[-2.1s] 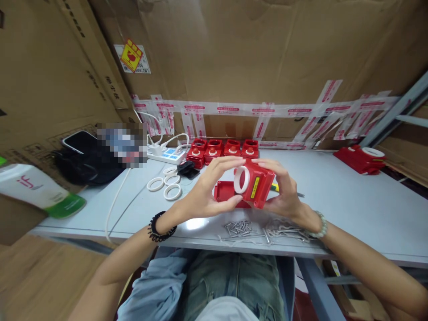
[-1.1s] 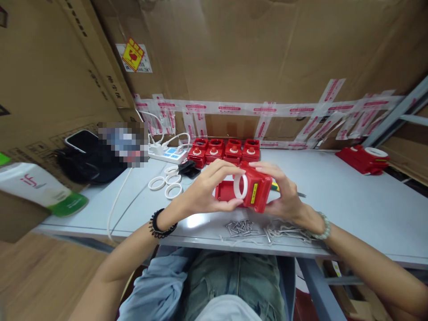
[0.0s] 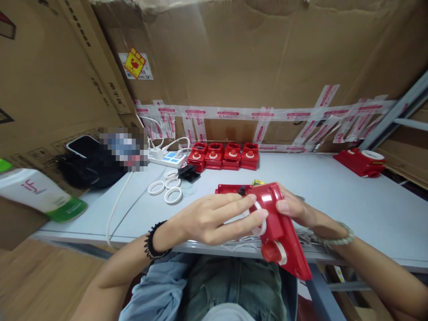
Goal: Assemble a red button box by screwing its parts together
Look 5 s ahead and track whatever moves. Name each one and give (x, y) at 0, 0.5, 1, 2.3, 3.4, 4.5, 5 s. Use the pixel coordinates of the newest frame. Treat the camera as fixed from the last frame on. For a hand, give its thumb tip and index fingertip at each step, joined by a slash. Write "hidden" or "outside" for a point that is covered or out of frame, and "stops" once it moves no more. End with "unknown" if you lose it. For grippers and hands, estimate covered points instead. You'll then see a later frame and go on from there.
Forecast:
red box cover with white ring: (278, 230) (266, 210) (254, 182) (252, 184) (256, 166) stops
black square button part: (187, 171) (187, 171) (187, 171) (187, 171) (188, 169) (242, 188) (241, 188)
left hand: (253, 229)/(263, 214) (241, 204)/(254, 197) (240, 204)/(242, 166) (246, 200)/(243, 169) (189, 173)/(186, 165) (247, 198)/(247, 185) (243, 189)/(248, 184)
right hand: (273, 207)/(262, 213) (265, 188)/(251, 199) (254, 198)/(254, 168) (255, 199)/(250, 166) (255, 177)/(258, 161) stops

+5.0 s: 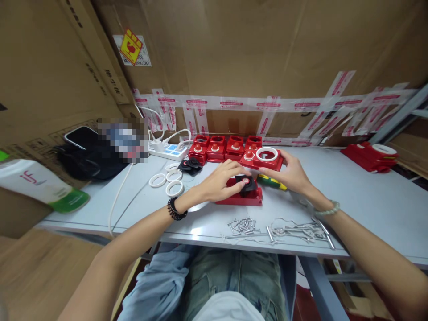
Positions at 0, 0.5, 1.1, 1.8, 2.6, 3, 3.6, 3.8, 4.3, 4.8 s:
red box cover with white ring: (261, 160) (261, 160) (262, 159) (262, 160) (261, 161) (263, 159) (263, 159) (263, 159) (262, 160) (250, 168)
clear plastic disc: hidden hidden hidden hidden (187, 181) (197, 178) (247, 179) (247, 180) (247, 179) hidden
left hand: (247, 183)/(253, 178) (250, 182)/(242, 182) (248, 192)/(249, 179) (233, 173)/(235, 165) (195, 187)/(193, 178) (202, 182)/(202, 170) (245, 185)/(243, 174) (246, 187)/(246, 175) (246, 188)/(245, 176) (243, 180)/(243, 151)
right hand: (259, 169)/(265, 153) (259, 170)/(266, 153) (259, 170)/(266, 152) (260, 170)/(267, 152) (258, 172)/(266, 154) (260, 170)/(268, 151) (261, 170)/(268, 151) (260, 170)/(268, 151) (259, 170)/(267, 151) (253, 183)/(256, 155)

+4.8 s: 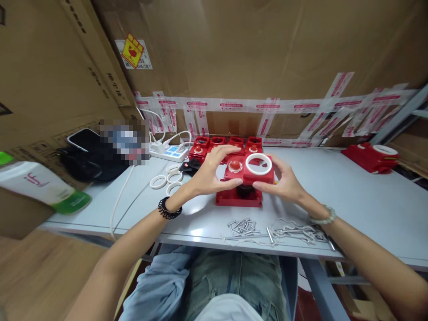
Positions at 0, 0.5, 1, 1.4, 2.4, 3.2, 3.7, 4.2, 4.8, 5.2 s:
red box cover with white ring: (249, 169) (241, 181) (239, 185) stops
left hand: (242, 181)/(242, 152) (242, 195)/(242, 166) (242, 198)/(240, 172) (242, 200)/(239, 176) (242, 204)/(239, 181) (252, 206)/(246, 179) (250, 206)/(248, 180) stops
right hand: (252, 184)/(255, 157) (247, 200)/(245, 180) (249, 195)/(245, 185) (252, 193)/(245, 186) (249, 200)/(248, 189) (249, 198)/(247, 189) (253, 197)/(245, 178) (265, 179)/(261, 168) (268, 188)/(262, 176) (269, 185)/(262, 181)

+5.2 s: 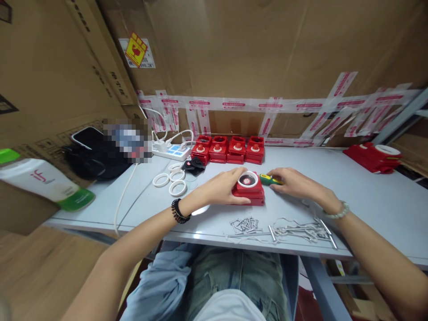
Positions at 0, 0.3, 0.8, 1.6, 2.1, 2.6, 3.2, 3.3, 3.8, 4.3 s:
green and yellow screwdriver: (276, 181) (276, 181) (277, 180) (302, 154) (292, 177) (280, 183) (275, 183) (277, 182) (280, 179) (284, 175)
right hand: (272, 184)/(265, 180) (272, 183)/(266, 179) (271, 182)/(266, 179) (287, 156)/(308, 146) (279, 168)/(288, 164) (267, 182)/(278, 175) (262, 181)/(274, 176) (262, 180)/(276, 174) (268, 177)/(281, 171) (273, 171)/(283, 166)

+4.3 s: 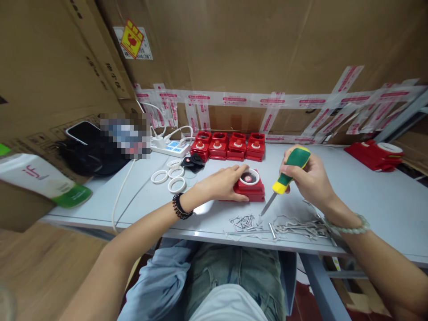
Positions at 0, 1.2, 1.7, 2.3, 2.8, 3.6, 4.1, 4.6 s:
green and yellow screwdriver: (290, 172) (308, 156) (304, 157) (305, 157) (307, 156) (300, 158) (299, 161) (295, 160)
small silver screw: (260, 217) (264, 187) stops
right hand: (276, 168)/(286, 162) (299, 147)/(309, 148) (294, 147)/(305, 149) (297, 149)/(308, 149) (298, 148)/(309, 148) (285, 155)/(301, 150) (284, 158)/(300, 153) (279, 160)/(293, 156)

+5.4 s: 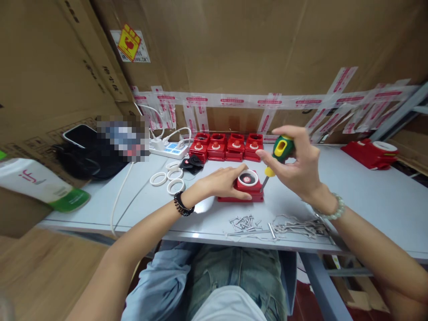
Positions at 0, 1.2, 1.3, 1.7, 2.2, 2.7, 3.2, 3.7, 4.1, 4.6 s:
right hand: (261, 153)/(272, 135) (275, 150)/(264, 129) (268, 153)/(267, 137) (268, 158)/(261, 138) (267, 163)/(261, 144) (269, 160)/(263, 145) (268, 160)/(270, 140) (282, 160)/(269, 145) (263, 159)/(272, 147) (276, 164)/(276, 145)

